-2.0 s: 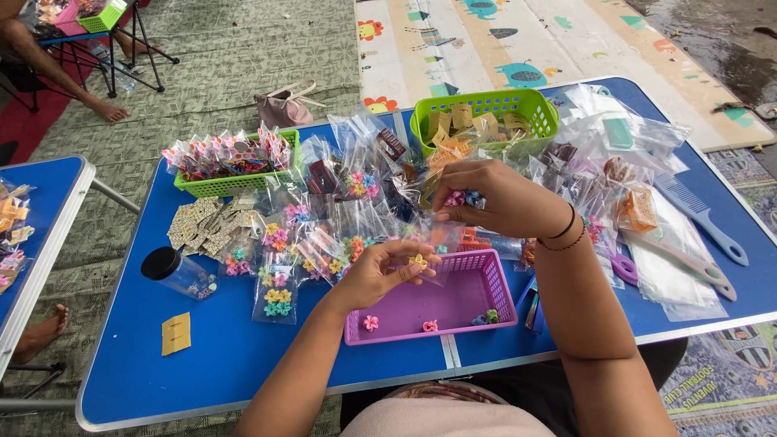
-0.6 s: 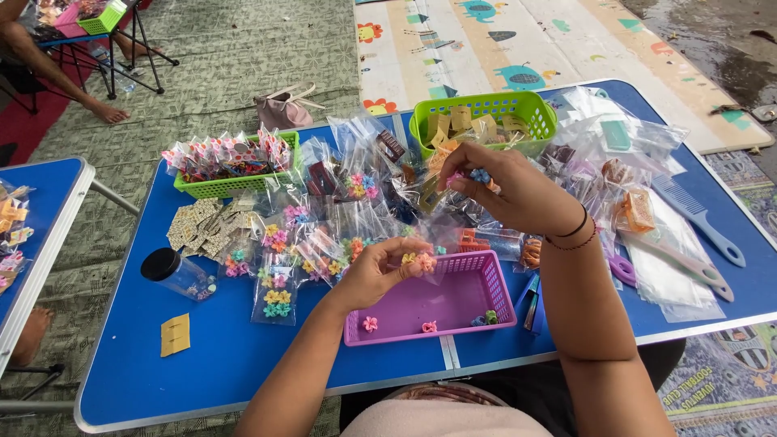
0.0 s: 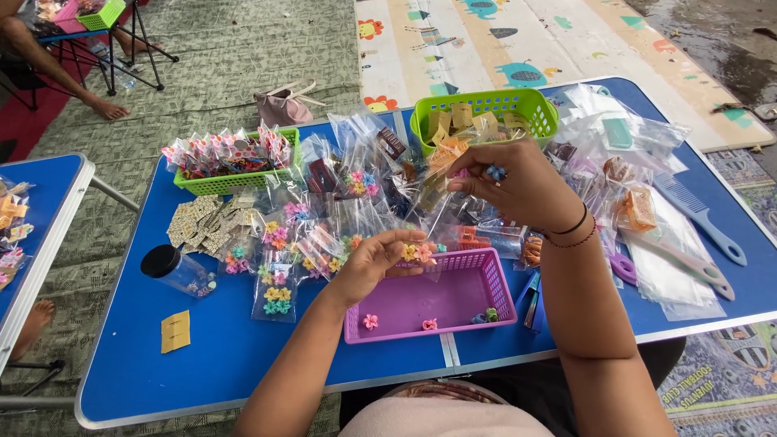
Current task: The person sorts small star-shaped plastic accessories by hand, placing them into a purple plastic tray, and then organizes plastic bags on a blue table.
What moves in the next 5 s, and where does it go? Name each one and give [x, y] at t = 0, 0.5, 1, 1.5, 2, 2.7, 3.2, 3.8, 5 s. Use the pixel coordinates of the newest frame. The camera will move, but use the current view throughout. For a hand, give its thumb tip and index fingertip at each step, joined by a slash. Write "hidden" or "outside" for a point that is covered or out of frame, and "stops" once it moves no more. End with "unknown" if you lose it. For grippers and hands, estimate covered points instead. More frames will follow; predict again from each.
small clear plastic bag: [431, 226] [433, 236] [433, 242] [433, 245] [429, 251] [428, 251] [432, 256] [432, 242] [431, 246]
salmon flower hair clip: [424, 254] [425, 257] [425, 262] [421, 265] [420, 268] [419, 266] [424, 277] [421, 266] [426, 273]
bright pink flower hair clip: [459, 176] [449, 200] [424, 252] [425, 251] [425, 258] [424, 256] [434, 267] [427, 253] [431, 261]
blue flower hair clip: [494, 174] [484, 186] [480, 192] [477, 188] hidden hidden hidden [480, 163] [434, 214]
left hand: [403, 247]/[420, 237] [416, 260]/[427, 239] [415, 263]/[425, 243] [412, 257]/[422, 246] [414, 260]/[422, 246] [417, 259]/[423, 243] [424, 270]/[433, 250] [417, 259]/[422, 243] [421, 271]/[430, 245]
right hand: [451, 180]/[454, 178] [444, 205]/[448, 197] [446, 206]/[448, 201] [448, 201]/[448, 204] [438, 249]/[423, 251] [432, 252]/[416, 248] [446, 232]/[434, 237] [471, 172]/[451, 173] [434, 222]/[430, 205]

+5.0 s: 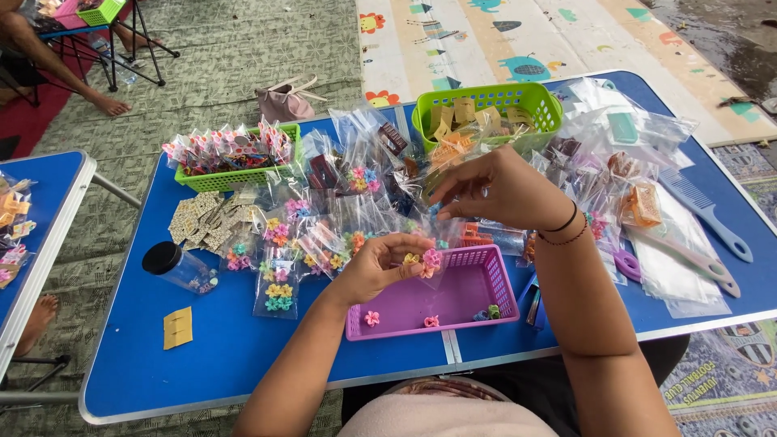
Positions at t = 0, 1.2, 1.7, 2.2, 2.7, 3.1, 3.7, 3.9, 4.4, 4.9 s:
small clear plastic bag: [432, 243] [420, 228] [404, 219] [417, 192] [417, 233] [407, 231] [417, 233] stops
salmon flower hair clip: [427, 269] [418, 256] [408, 234] [423, 206] hidden hidden hidden hidden hidden hidden
bright pink flower hair clip: [432, 257] [424, 243] [409, 223] [426, 197] [428, 235] hidden hidden hidden hidden hidden
blue flower hair clip: [436, 210] [407, 239] [392, 224] [408, 197] [413, 235] hidden hidden hidden hidden hidden
left hand: [422, 268]/[432, 242] [415, 254]/[419, 226] [406, 237]/[401, 209] [366, 213]/[372, 202] [382, 227]/[387, 235] [380, 225]/[396, 211] [394, 232]/[400, 214] stops
right hand: [436, 219]/[431, 201] [424, 204]/[401, 171] [407, 210]/[408, 201] [430, 183]/[432, 181] [429, 223]/[433, 224] [423, 249]/[431, 249] [555, 248]/[553, 235] [586, 287]/[586, 274] [608, 285]/[627, 272] [613, 288]/[609, 274]

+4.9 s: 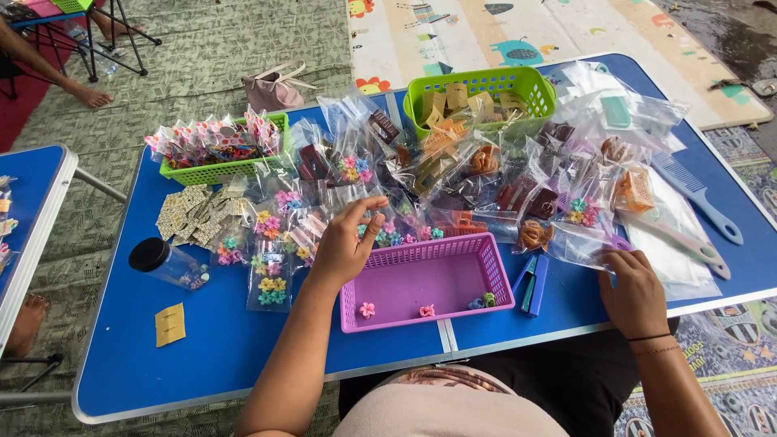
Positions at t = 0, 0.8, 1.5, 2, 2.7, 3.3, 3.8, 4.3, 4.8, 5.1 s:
small clear plastic bag: [585, 248] [441, 216] [414, 230] [415, 236] [420, 239] [416, 239] [433, 261] [431, 263] [397, 220] [401, 226]
left hand: [383, 218]/[385, 200] [396, 231]/[422, 225] [410, 237]/[411, 226] [403, 234]/[405, 222] [404, 235]/[409, 227] [401, 236]/[407, 224] [414, 264]/[414, 199] [417, 261]/[422, 254] [381, 213]/[377, 222] [389, 216]/[383, 226]
right hand: [602, 271]/[599, 257] [468, 222]/[459, 220] [436, 210]/[434, 211] [441, 213]/[438, 208] [442, 204]/[439, 203] [443, 207]/[442, 205] [434, 231]/[435, 242] [429, 258]/[435, 268] [394, 296]/[386, 296] [374, 313]/[381, 313]

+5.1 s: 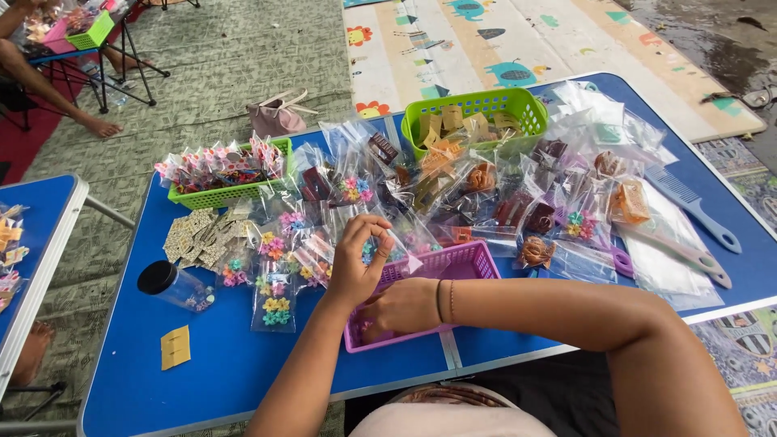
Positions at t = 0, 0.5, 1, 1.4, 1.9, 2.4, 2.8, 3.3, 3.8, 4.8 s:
small clear plastic bag: [403, 245] [405, 242] [402, 238] [402, 240] [400, 242] [401, 240] [409, 246] [411, 255] [412, 267] [407, 280]
pink flower hair clip: [364, 328] hidden hidden hidden [457, 305] [461, 294] [457, 254] [427, 223] [426, 235] [451, 236]
pink flower hair clip: [427, 324] [427, 324] [427, 324] [408, 323] [461, 314] [463, 302] [452, 258] [408, 229] [410, 237] [402, 291]
green flower hair clip: hidden hidden hidden hidden hidden [484, 306] [476, 267] [446, 257] [417, 248] [396, 299]
left hand: [392, 235]/[386, 246] [391, 235]/[387, 245] [387, 235]/[379, 241] [389, 234]/[383, 240] [390, 235]/[382, 241] [389, 237]/[382, 245] [392, 245]/[394, 246] [401, 252]/[410, 258] stops
right hand: [379, 332]/[386, 332] [380, 335]/[389, 341] [399, 310]/[389, 320] [409, 332]/[413, 336] [468, 318]/[452, 322] [466, 304]/[457, 306] [461, 264]/[442, 262] [414, 235]/[405, 220] [413, 242]/[405, 233] [419, 245]/[410, 235]

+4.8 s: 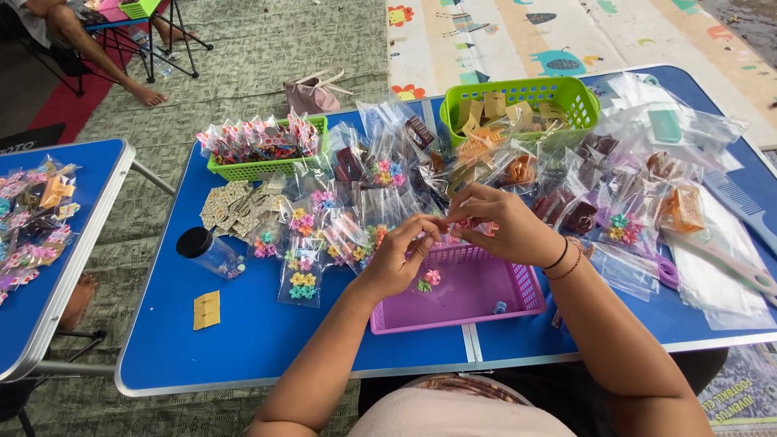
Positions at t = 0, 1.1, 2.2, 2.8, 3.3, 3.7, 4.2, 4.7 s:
small clear plastic bag: [437, 267] [440, 230] [438, 224] [438, 227] [437, 235] [438, 234] [443, 231] [451, 238]
pink flower hair clip: [488, 227] [494, 219] [491, 218] [492, 216] [485, 222] [489, 218] [489, 214] [483, 207]
pink flower hair clip: [432, 278] [430, 240] [427, 234] [426, 236] [429, 242] [433, 241] [436, 240] [444, 251]
green flower hair clip: [424, 285] [422, 246] hidden [422, 249] [427, 252] [428, 252] [430, 248] [434, 257]
left hand: [433, 236]/[442, 243] [451, 251]/[453, 232] [445, 247]/[443, 215] [440, 240]/[445, 221] [436, 239]/[442, 213] [435, 236]/[442, 216] [445, 255]/[443, 222] [448, 268]/[447, 242]
right hand: [452, 234]/[444, 222] [457, 215]/[455, 221] [460, 211]/[455, 215] [460, 211]/[457, 215] [455, 216]/[451, 220] [459, 213]/[455, 214] [460, 208]/[457, 211] [497, 190]/[462, 180]

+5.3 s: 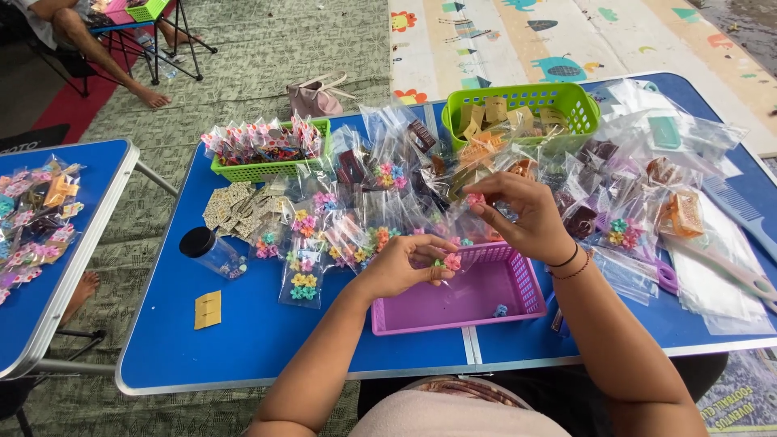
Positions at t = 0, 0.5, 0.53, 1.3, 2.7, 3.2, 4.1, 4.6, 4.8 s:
small clear plastic bag: [459, 245] [462, 244] [462, 244] [459, 241] [458, 257] [456, 258] [428, 225] [453, 237] [456, 235]
pink flower hair clip: [476, 199] [484, 201] [484, 201] [472, 212] [452, 262] [442, 261] [407, 218] [429, 238] [432, 243]
pink flower hair clip: [452, 261] [454, 266] [454, 264] [451, 257] [456, 273] [453, 269] [424, 215] [447, 240] [449, 245]
green flower hair clip: [438, 263] [440, 265] [440, 264] [438, 259] [440, 272] [433, 256] [420, 230] hidden hidden
left hand: [453, 278]/[457, 251] [451, 281]/[456, 256] [451, 280]/[456, 255] [450, 274]/[453, 248] [453, 288]/[456, 267] [452, 280]/[456, 263] [423, 221]/[427, 205] [447, 251]/[453, 229] [444, 261]/[454, 236]
right hand: [473, 204]/[465, 188] [479, 203]/[476, 192] [478, 207]/[475, 194] [474, 211]/[478, 204] [483, 225]/[445, 253] [480, 234]/[442, 255] [498, 316]/[485, 312] [516, 234]/[496, 226] [526, 219]/[514, 199]

